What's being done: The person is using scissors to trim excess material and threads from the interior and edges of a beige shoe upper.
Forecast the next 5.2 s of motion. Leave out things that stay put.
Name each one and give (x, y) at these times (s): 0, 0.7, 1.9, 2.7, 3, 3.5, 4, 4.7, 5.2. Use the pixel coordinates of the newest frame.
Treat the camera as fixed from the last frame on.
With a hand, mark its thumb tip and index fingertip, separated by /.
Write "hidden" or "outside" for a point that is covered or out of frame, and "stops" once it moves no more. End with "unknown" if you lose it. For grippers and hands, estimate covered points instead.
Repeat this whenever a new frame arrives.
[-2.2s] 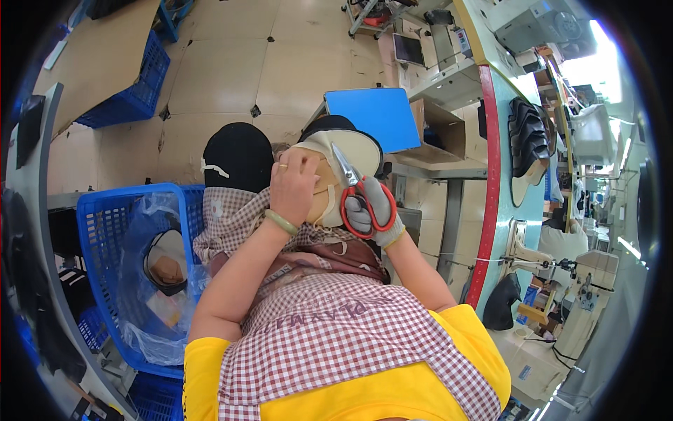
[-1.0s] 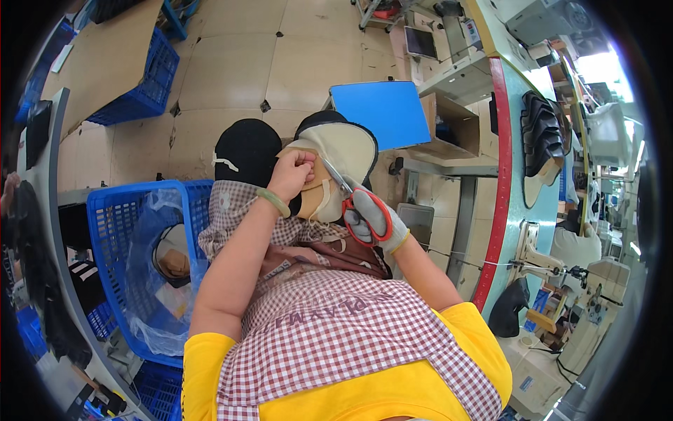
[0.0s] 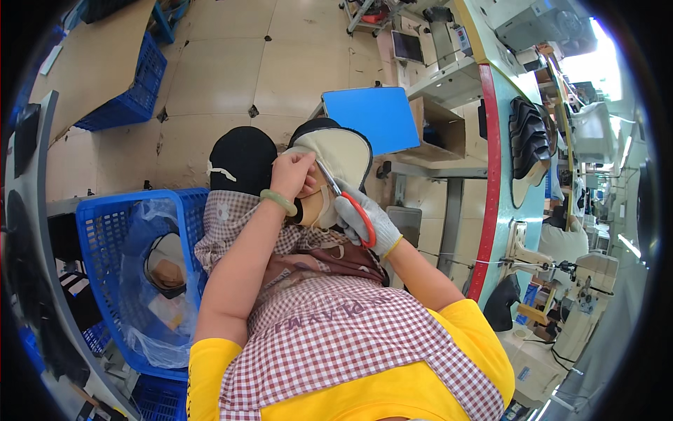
red-handled scissors: (346, 201) (353, 201) (347, 192) (355, 190) (368, 188) (352, 191) (349, 204) (340, 205) (337, 201)
beige and black shoe upper: (330, 169) (331, 171) (330, 169) (334, 176) (335, 177) (330, 172) (324, 175) (315, 177) (315, 174)
left hand: (313, 158)/(313, 162) (300, 154)/(305, 158) (307, 161)/(310, 163) (310, 161)/(313, 168) (321, 167)/(318, 178) (301, 167)/(292, 156) (295, 168)/(292, 148) (308, 164)/(301, 169) (300, 164)/(301, 165)
right hand: (338, 202)/(336, 184) (354, 193)/(349, 206) (340, 187)/(336, 191) (352, 187)/(352, 196) (364, 183)/(357, 188) (353, 193)/(343, 179) (354, 203)/(342, 191) (340, 208)/(331, 188) (335, 203)/(327, 186)

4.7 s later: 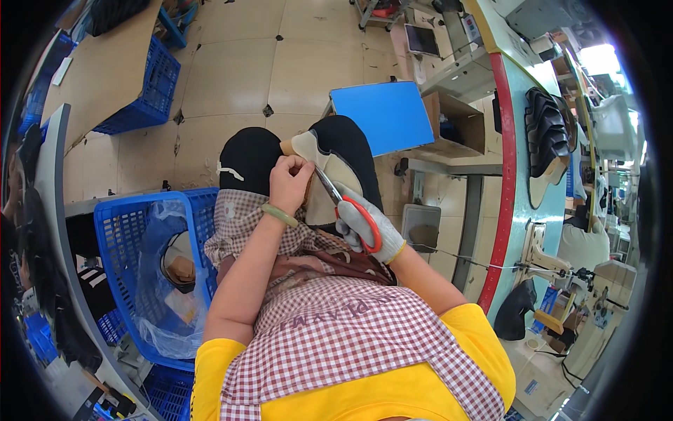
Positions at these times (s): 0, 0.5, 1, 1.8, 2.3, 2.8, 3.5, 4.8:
red-handled scissors: (343, 205) (340, 201) (329, 190) (317, 180) (328, 185) (292, 176) (316, 205) (351, 187)
beige and black shoe upper: (321, 177) (320, 174) (321, 170) (319, 164) (321, 171) (281, 127) (292, 156) (317, 164)
left hand: (313, 164)/(307, 169) (304, 163)/(306, 165) (301, 165)/(302, 168) (275, 148)/(274, 152) (301, 147)/(298, 153) (242, 146)/(248, 147) (278, 189)/(280, 190) (268, 165)/(259, 132)
right hand: (341, 209)/(335, 188) (336, 204)/(331, 186) (325, 189)/(319, 179) (312, 178)/(307, 168) (320, 185)/(319, 171) (290, 181)/(280, 162) (322, 210)/(303, 191) (352, 199)/(343, 172)

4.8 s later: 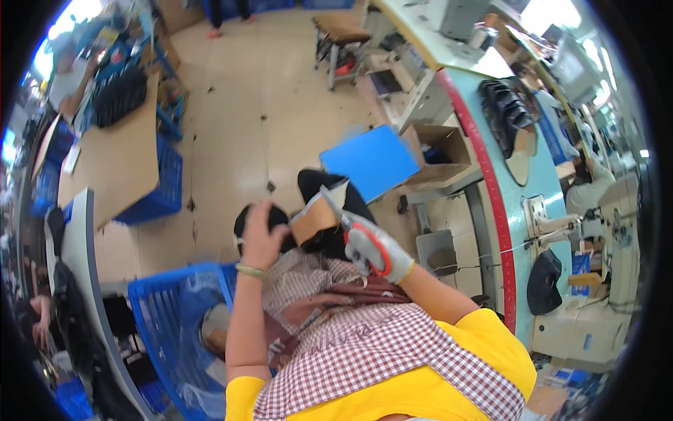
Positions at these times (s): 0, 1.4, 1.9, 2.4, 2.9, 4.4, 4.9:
red-handled scissors: (350, 226) (548, 202) (540, 182) (531, 167) (550, 186) (362, 184) (324, 197)
beige and black shoe upper: (319, 216) (538, 149) (527, 168) (526, 164) (527, 174) stops
left hand: (281, 229)/(267, 203) (354, 195)/(355, 163) (216, 250)/(215, 243) (232, 239)/(232, 235) (232, 238)/(231, 235) (232, 349)/(224, 354) (293, 181)/(281, 175)
right hand: (352, 234)/(341, 218) (548, 183)/(550, 180) (536, 176)/(544, 184) (526, 166)/(540, 155) (553, 175)/(550, 173) (360, 190)/(354, 165) (329, 195)/(321, 175)

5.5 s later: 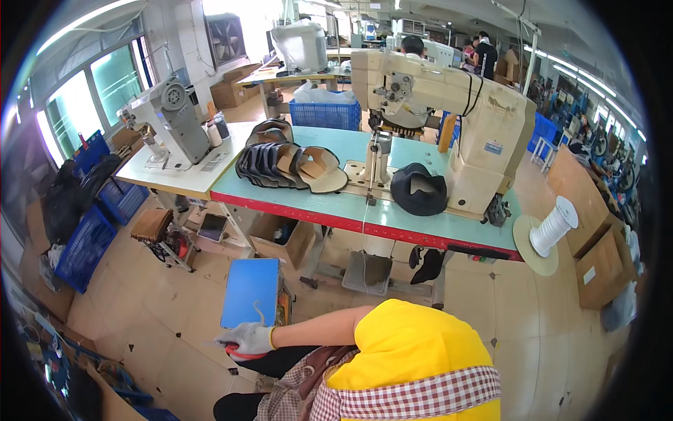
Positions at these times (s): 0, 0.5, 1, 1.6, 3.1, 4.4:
red-handled scissors: (238, 349) (233, 352) (229, 363) (244, 312) (293, 362) (304, 360)
beige and black shoe upper: hidden (234, 385) (239, 393) (262, 353) (243, 375) (250, 364)
left hand: (223, 381)/(214, 386) (212, 413)/(205, 419) (211, 401)/(215, 384) (285, 378)/(280, 377) (272, 391)/(266, 387) (283, 371)/(284, 368)
right hand: (235, 351)/(221, 341) (226, 363)/(207, 338) (222, 359)/(210, 350) (244, 323)/(241, 311) (291, 363)/(287, 370) (293, 351)/(297, 366)

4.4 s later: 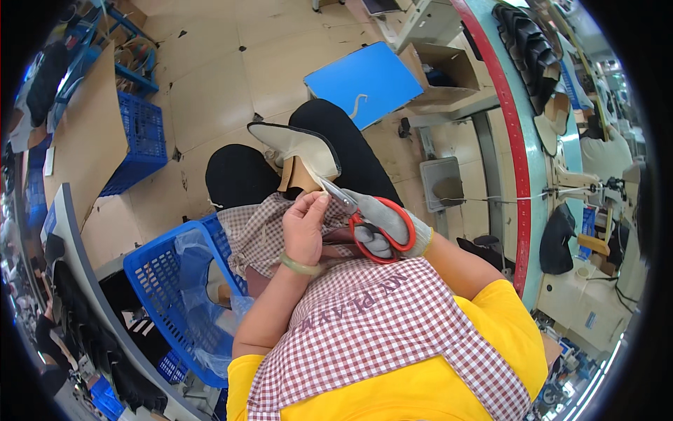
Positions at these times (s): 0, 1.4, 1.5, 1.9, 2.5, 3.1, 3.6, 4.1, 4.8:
red-handled scissors: (360, 216) (368, 215) (366, 215) (364, 212) (365, 204) (362, 195) (352, 198) (346, 193) (356, 189)
beige and black shoe upper: (301, 156) (303, 184) (303, 184) (310, 180) (317, 189) (316, 186) (315, 187) (313, 181) (332, 164)
left hand: (323, 197)/(327, 194) (308, 253)/(306, 251) (293, 235)/(289, 234) (323, 193)/(315, 191) (333, 198)/(329, 200) (338, 202)/(336, 201) (342, 210)/(340, 207) (342, 213)/(338, 212) (310, 172)/(300, 158)
right hand: (365, 200)/(343, 207) (368, 213)/(359, 198) (367, 214)/(357, 198) (363, 213)/(356, 198) (363, 204)/(354, 194) (352, 195)/(349, 193) (343, 190)/(353, 202) (336, 181)/(344, 195) (368, 166)/(354, 196)

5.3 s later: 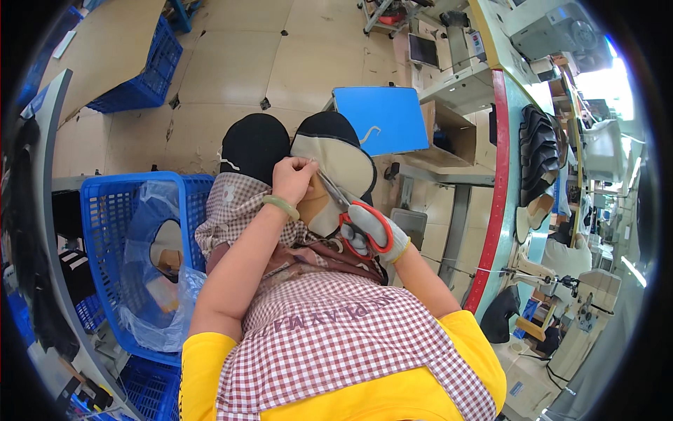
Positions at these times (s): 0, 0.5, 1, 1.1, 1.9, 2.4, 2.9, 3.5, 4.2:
red-handled scissors: (350, 212) (355, 209) (352, 211) (351, 210) (350, 202) (354, 201) (353, 196) (364, 187) (354, 186)
left hand: (320, 164)/(315, 172) (311, 160)/(313, 163) (307, 164)/(311, 168) (307, 164)/(311, 168) (309, 171)/(311, 173) (318, 165)/(317, 170) (315, 168)/(316, 172) (324, 183)/(324, 188) (341, 229)/(338, 227)
right hand: (354, 208)/(350, 222) (368, 196)/(348, 208) (359, 201)/(343, 204) (361, 197)/(347, 213) (350, 198)/(336, 195) (356, 198)/(342, 194) (349, 193)/(342, 192) (361, 186)/(349, 186) (351, 183)/(347, 191)

